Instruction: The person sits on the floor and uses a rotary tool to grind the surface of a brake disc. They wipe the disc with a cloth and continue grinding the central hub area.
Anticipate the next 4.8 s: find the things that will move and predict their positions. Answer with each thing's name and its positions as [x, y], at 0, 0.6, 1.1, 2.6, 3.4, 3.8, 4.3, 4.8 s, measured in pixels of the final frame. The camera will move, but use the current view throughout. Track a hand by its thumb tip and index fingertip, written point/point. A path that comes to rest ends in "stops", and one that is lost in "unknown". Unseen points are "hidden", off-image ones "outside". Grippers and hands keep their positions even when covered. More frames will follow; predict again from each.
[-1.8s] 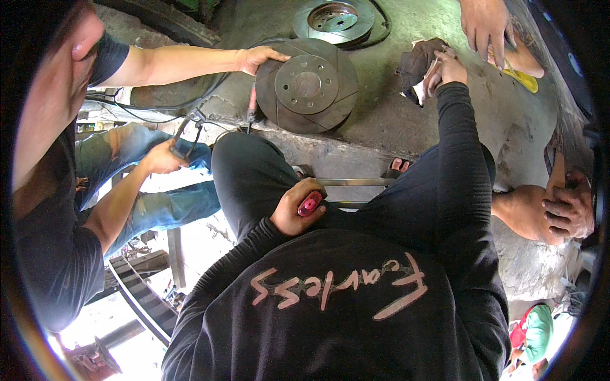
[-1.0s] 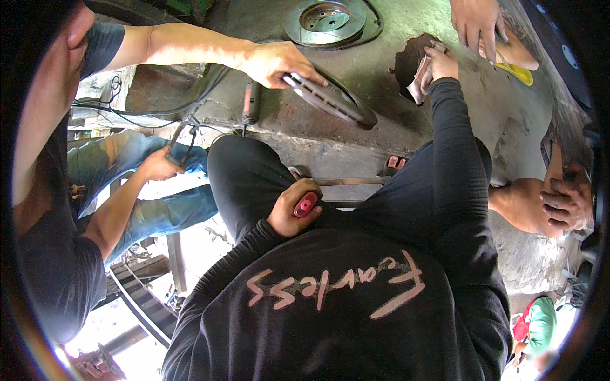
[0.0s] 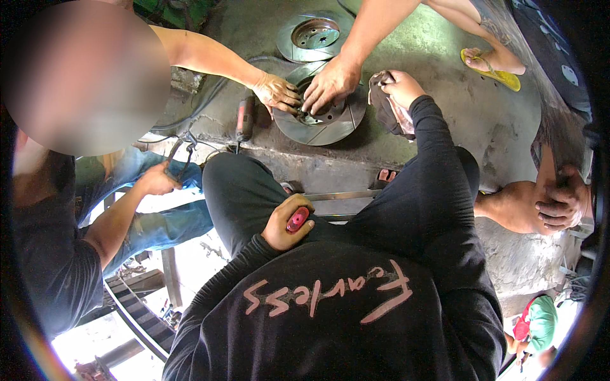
dirty cloth rag: [390, 104] [402, 95] [372, 109] [320, 110] [310, 106] [316, 114] [304, 101] [304, 100]
small red vape device: [297, 219] [302, 219] [299, 218] [292, 144] [296, 149] [292, 147] [288, 150] [289, 156]
left hand: [311, 224]/[310, 208] [315, 223]/[312, 207] [312, 223]/[311, 207] [305, 145]/[298, 138] [307, 152]/[295, 138] [305, 151]/[301, 140] [302, 155]/[298, 143] [299, 162]/[293, 143]
right hand: [383, 87]/[381, 79] [408, 68]/[409, 67] [373, 97]/[367, 81] [320, 114]/[320, 101] [317, 103]/[320, 96] [324, 121]/[319, 111] [316, 103]/[323, 93] [312, 105]/[315, 99]

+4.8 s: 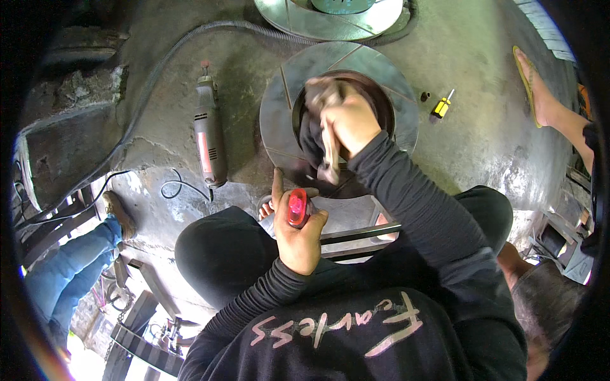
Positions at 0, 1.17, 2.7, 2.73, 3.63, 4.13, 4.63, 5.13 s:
dirty cloth rag: [322, 126] [456, 144] stops
small red vape device: [297, 207] [296, 170] [255, 333] [258, 335] [269, 362] [277, 344] [294, 350] [300, 357]
left hand: [315, 215]/[298, 182] [319, 180]/[311, 162] [263, 329]/[253, 324] [267, 331]/[257, 326] [278, 357]/[279, 355] [282, 340]/[267, 334] [298, 357]/[281, 347] [304, 360]/[295, 358]
right hand: [320, 113]/[321, 97] [353, 96]/[357, 89] [338, 141]/[335, 120] [336, 141]/[333, 120] [401, 64]/[397, 56] [392, 77]/[390, 70] [303, 346]/[285, 345] [300, 347]/[289, 348]

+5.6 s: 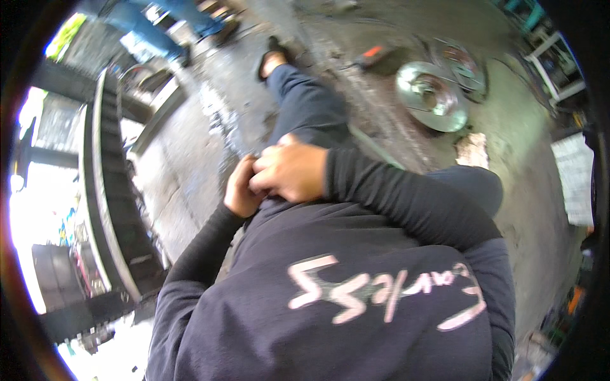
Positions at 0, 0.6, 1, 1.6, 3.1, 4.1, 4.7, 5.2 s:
slotted brake disc with shiny hub: [431, 96] [431, 96] [430, 102] [419, 112] [494, 141] [505, 137] stops
slotted brake disc with rusty hub: [458, 65] [458, 65] [458, 65] [458, 65] [458, 65] [456, 67] [451, 77] [434, 98]
green sanding disc: [465, 71] [465, 71] [465, 71] [465, 71] [465, 71] [465, 71] [459, 76] [444, 97]
left hand: [269, 180]/[265, 164] [239, 172]/[253, 132] [415, 61]/[422, 44] [402, 78]/[385, 76] [490, 110]/[481, 108] [434, 44]/[419, 30] [438, 50]/[420, 49] [419, 66]/[399, 63]
right hand: [277, 193]/[263, 189] [333, 138]/[325, 116] [454, 103]/[462, 104] [442, 114]/[448, 128] [508, 165]/[505, 172] [476, 85]/[486, 96] [479, 93]/[477, 105] [466, 115]/[461, 126]

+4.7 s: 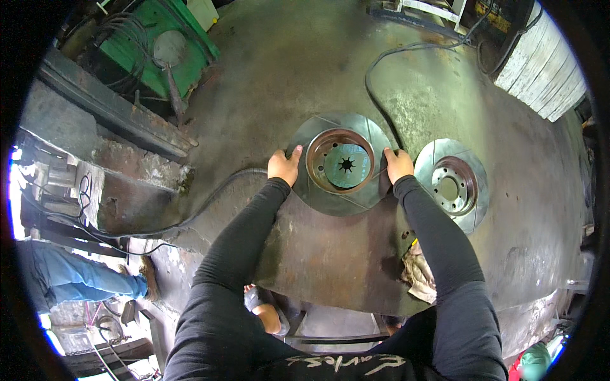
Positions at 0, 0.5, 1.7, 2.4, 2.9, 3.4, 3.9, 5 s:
slotted brake disc with rusty hub: [340, 163] [339, 231] [338, 278] stops
green sanding disc: [347, 165] [346, 237] [349, 258] [380, 222] [448, 188] stops
small pink grinding bit: hidden [338, 159] [338, 159] [338, 159] [338, 159] [338, 159] [338, 159] [406, 216]
left hand: [301, 147]/[283, 158] [294, 215]/[274, 219] [230, 328]/[230, 313] [226, 317]/[231, 300] [240, 299]/[243, 283] [230, 305]/[232, 290] [283, 352]/[287, 331] [285, 330]/[289, 306]
right hand: [385, 146]/[392, 157] [388, 213]/[390, 220] [338, 281]/[332, 259] [367, 245]/[374, 222] [428, 203]/[437, 184] [364, 235]/[365, 220] [341, 171]/[345, 150] [403, 216]/[406, 211]

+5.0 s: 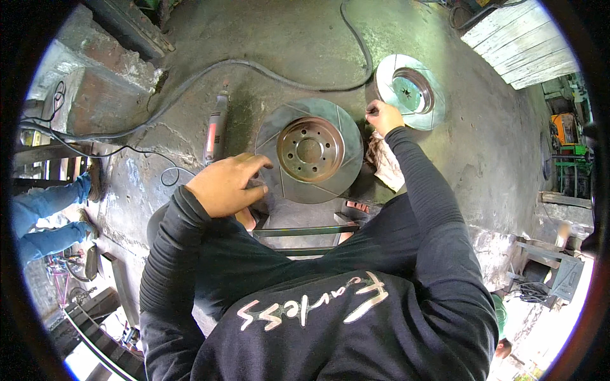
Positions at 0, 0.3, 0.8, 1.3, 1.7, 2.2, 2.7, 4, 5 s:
gray corded rotary tool: [216, 129] [216, 129] [216, 129] [218, 122] [238, 126] [346, 219] [355, 207] [322, 160] [320, 154]
left hand: [261, 189]/[265, 163] [251, 183]/[252, 159] [247, 173]/[245, 149] [231, 132]/[207, 124] [251, 130]/[223, 128] [345, 221]/[317, 181] [365, 233]/[328, 183] [341, 232]/[332, 208] [340, 243]/[333, 225]
right hand: [366, 113]/[369, 110] [360, 108]/[361, 104] [363, 105]/[365, 98] [425, 162]/[421, 152] [399, 157]/[390, 148] [349, 172]/[331, 150] [366, 167]/[344, 170] [338, 171]/[327, 139] [336, 174]/[324, 140]

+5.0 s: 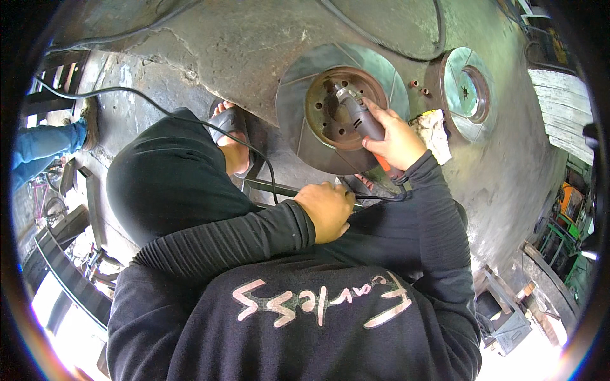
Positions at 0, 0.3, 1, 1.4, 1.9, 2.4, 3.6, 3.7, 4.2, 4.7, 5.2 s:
right hand: [364, 146]/[363, 102] [365, 145]/[365, 100] [364, 145]/[362, 101] [361, 146]/[360, 101] [359, 144]/[358, 100] [357, 144]/[355, 100] [363, 143]/[354, 101] [364, 143]/[355, 101] [365, 140]/[355, 97] [362, 144]/[351, 101] [365, 141]/[355, 99]

